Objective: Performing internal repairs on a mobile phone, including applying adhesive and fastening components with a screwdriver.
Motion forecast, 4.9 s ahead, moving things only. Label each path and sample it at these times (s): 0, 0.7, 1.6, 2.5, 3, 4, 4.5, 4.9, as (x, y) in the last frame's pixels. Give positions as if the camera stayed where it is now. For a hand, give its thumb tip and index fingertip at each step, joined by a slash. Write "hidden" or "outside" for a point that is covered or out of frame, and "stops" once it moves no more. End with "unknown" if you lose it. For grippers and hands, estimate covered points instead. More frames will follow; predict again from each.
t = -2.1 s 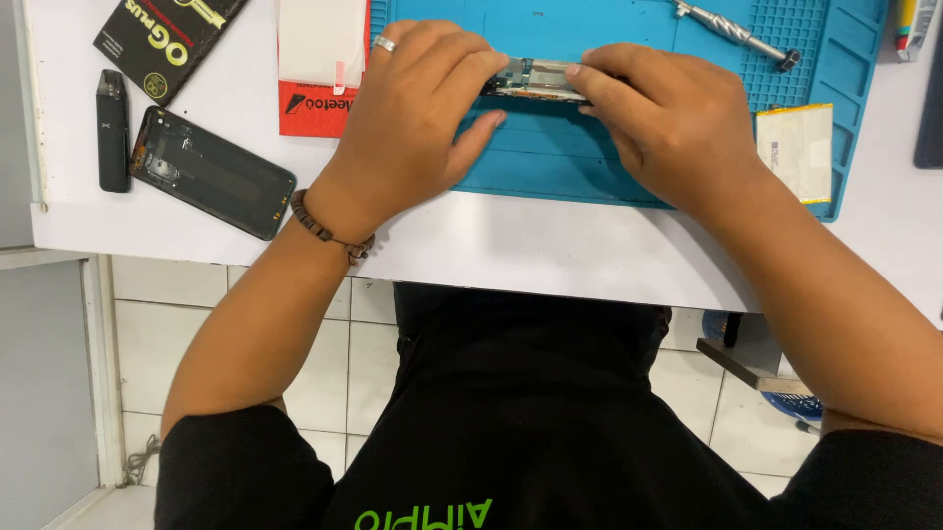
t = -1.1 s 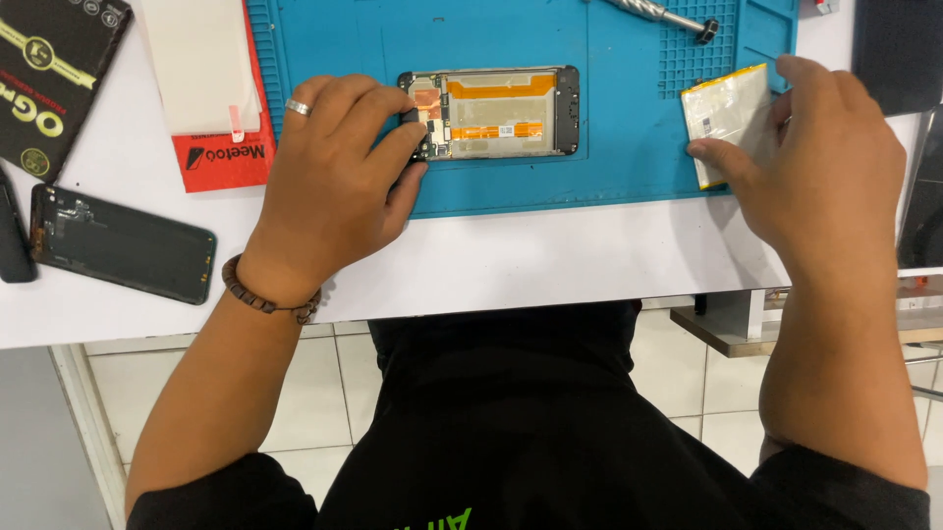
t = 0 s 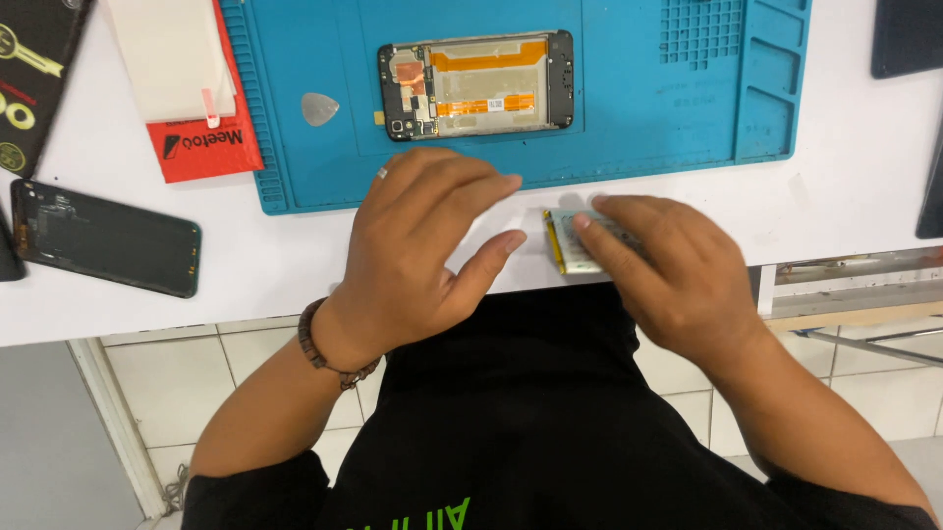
white phone battery with yellow edges: (597, 240) (592, 246) (726, 123) (665, 150) stops
yellow T-7000 glue tube: outside outside outside (748, 150) (701, 253) (645, 289) (770, 43) outside
white glue cap with pin: hidden hidden hidden hidden (509, 282) (461, 296) (382, 263) (386, 260)
left hand: (523, 230)/(514, 184) (570, 260)/(580, 236) (521, 246)/(523, 211) (423, 263)/(422, 240) (509, 292)/(508, 268) (447, 280)/(457, 300) (387, 266)/(384, 250) (386, 264)/(386, 253)
right hand: (615, 247)/(582, 219) (582, 272)/(590, 230) (742, 156)/(749, 125) unknown

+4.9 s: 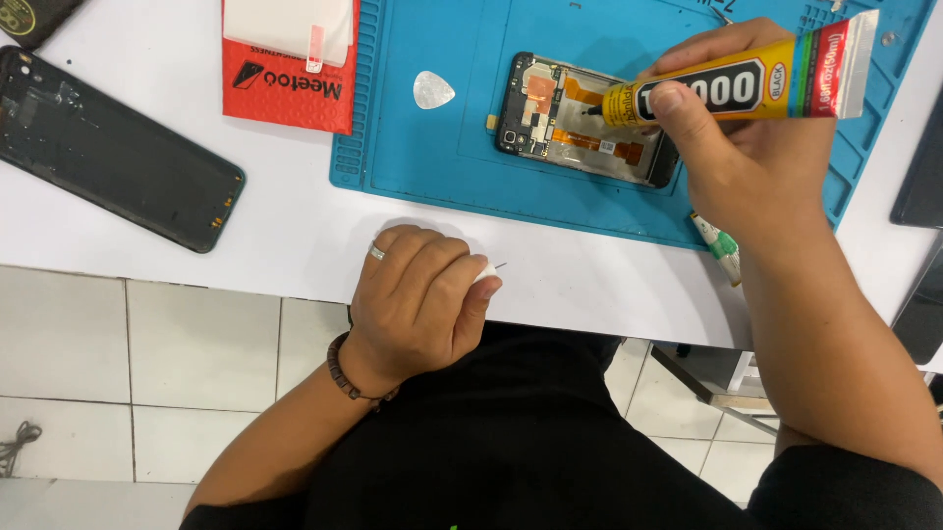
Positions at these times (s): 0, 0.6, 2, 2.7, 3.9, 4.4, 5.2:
yellow T-7000 glue tube: (734, 88) (706, 86) (775, 104) (804, 81) (783, 72) (713, 134) (757, 142)
right hand: (662, 82)/(677, 65) (640, 88)/(653, 67) (716, 98)/(724, 84) (756, 68)/(761, 62) (724, 62)/(732, 59) (652, 131)/(655, 112) (692, 133)/(703, 119)

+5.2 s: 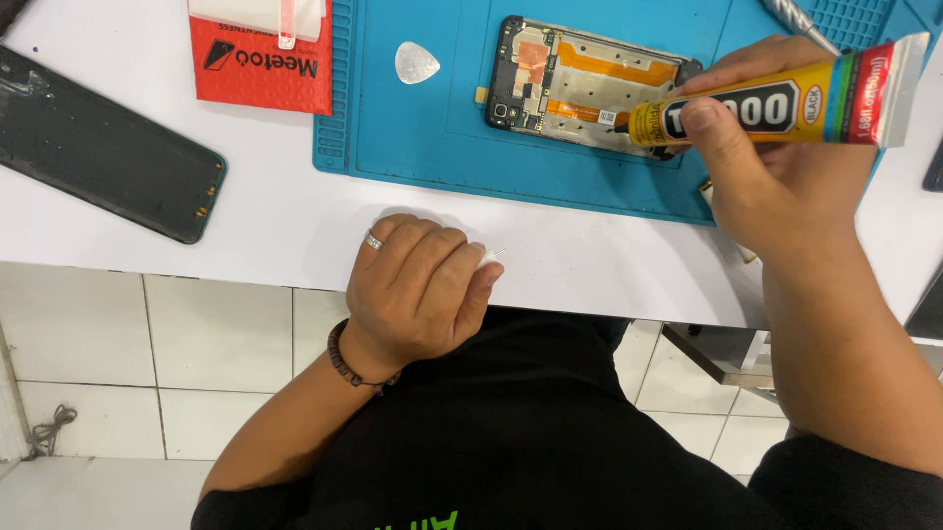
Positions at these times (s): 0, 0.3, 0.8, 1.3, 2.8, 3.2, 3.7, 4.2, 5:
white phone battery with yellow edges: (713, 199) (713, 199) (713, 199) (713, 199) (713, 199) (713, 199) (713, 199) (766, 235) (571, 91)
yellow T-7000 glue tube: (771, 106) (783, 114) (881, 155) (740, 238) (745, 305) (818, 259) (880, 131) (931, 26) (931, 26)
white glue cap with pin: (486, 258) (486, 257) (471, 248) (612, 291) (609, 304) (660, 292) hidden hidden hidden
left hand: (492, 269)/(477, 251) (493, 265)/(477, 249) (481, 252)/(473, 242) (623, 303)/(632, 283) (629, 332)/(592, 314) (637, 361)/(646, 286) (497, 249)/(485, 211) (482, 241)/(472, 202) (465, 230)/(457, 205)
right hand: (695, 98)/(708, 82) (715, 102)/(720, 90) outside/(882, 122) (745, 268)/(696, 218) (679, 333)/(686, 276) (787, 270)/(764, 242) (892, 15)/(922, 74) (718, 234)/(788, 161) (604, 141)/(612, 53)

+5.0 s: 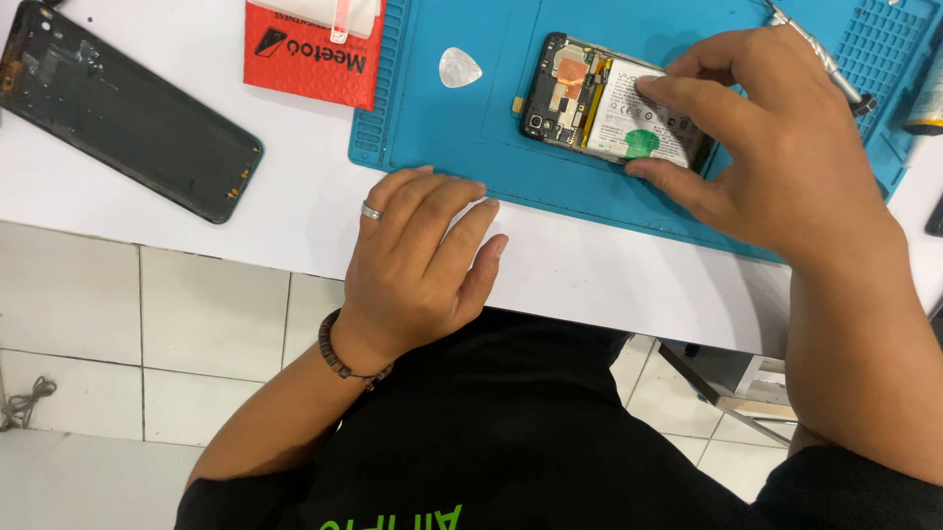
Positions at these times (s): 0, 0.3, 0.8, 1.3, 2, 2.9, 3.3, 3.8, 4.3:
opened smartphone chassis: (622, 105) (622, 105) (622, 105) (633, 105) (790, 72) (753, 125) (747, 132) (752, 138) (747, 143)
white phone battery with yellow edges: (644, 115) (638, 112) (643, 118) (660, 145) (935, 153) (879, 143) (860, 146) (862, 148) (837, 158)
left hand: (498, 235)/(491, 209) (500, 235)/(493, 210) (499, 236)/(491, 213) (504, 244)/(500, 216) (822, 83)/(813, 70) (739, 163)/(736, 124) (727, 174)/(742, 129) (724, 186)/(740, 140) (713, 188)/(743, 135)
right hand: (632, 161)/(650, 80) (627, 161)/(648, 79) (621, 175)/(664, 51) (623, 187)/(682, 72) (846, 97)/(823, 83) (806, 118)/(792, 101) (799, 122)/(786, 116) (812, 142)/(790, 123) (793, 143)/(782, 127)

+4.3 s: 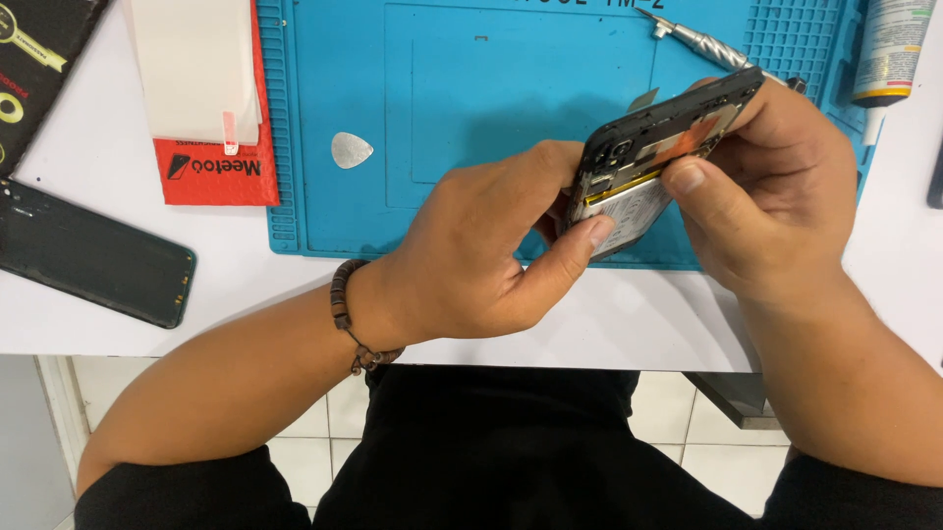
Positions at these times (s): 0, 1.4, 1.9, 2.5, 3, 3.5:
opened smartphone chassis: (642, 166) (646, 181) (647, 186) (603, 122) (608, 113) (572, 86)
white phone battery with yellow edges: (626, 212) (625, 215) (630, 212) (603, 166) (612, 154) (596, 113)
left hand: (594, 228)/(607, 170) (584, 224)/(606, 172) (587, 231)/(613, 192) (565, 154)/(573, 101) (590, 178)/(580, 76) (581, 170)/(540, 65)
right hand: (681, 162)/(675, 143) (689, 181)/(678, 164) (679, 180)/(675, 169) (660, 146)/(653, 136) (669, 138)/(660, 109) (606, 195)/(691, 23)

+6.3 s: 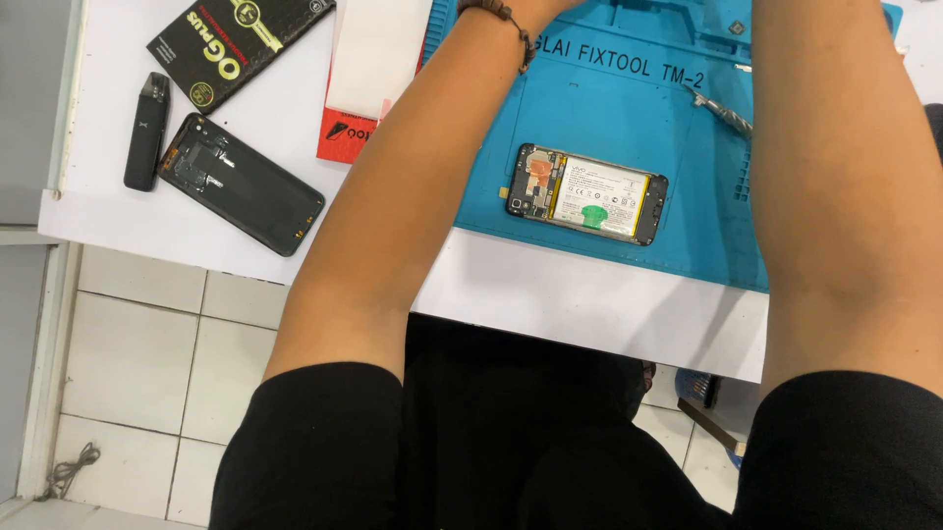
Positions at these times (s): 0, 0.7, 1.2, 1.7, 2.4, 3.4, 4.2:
small strip of clear tape: hidden hidden (740, 148) (705, 208) (664, 227) (629, 201) (630, 201)

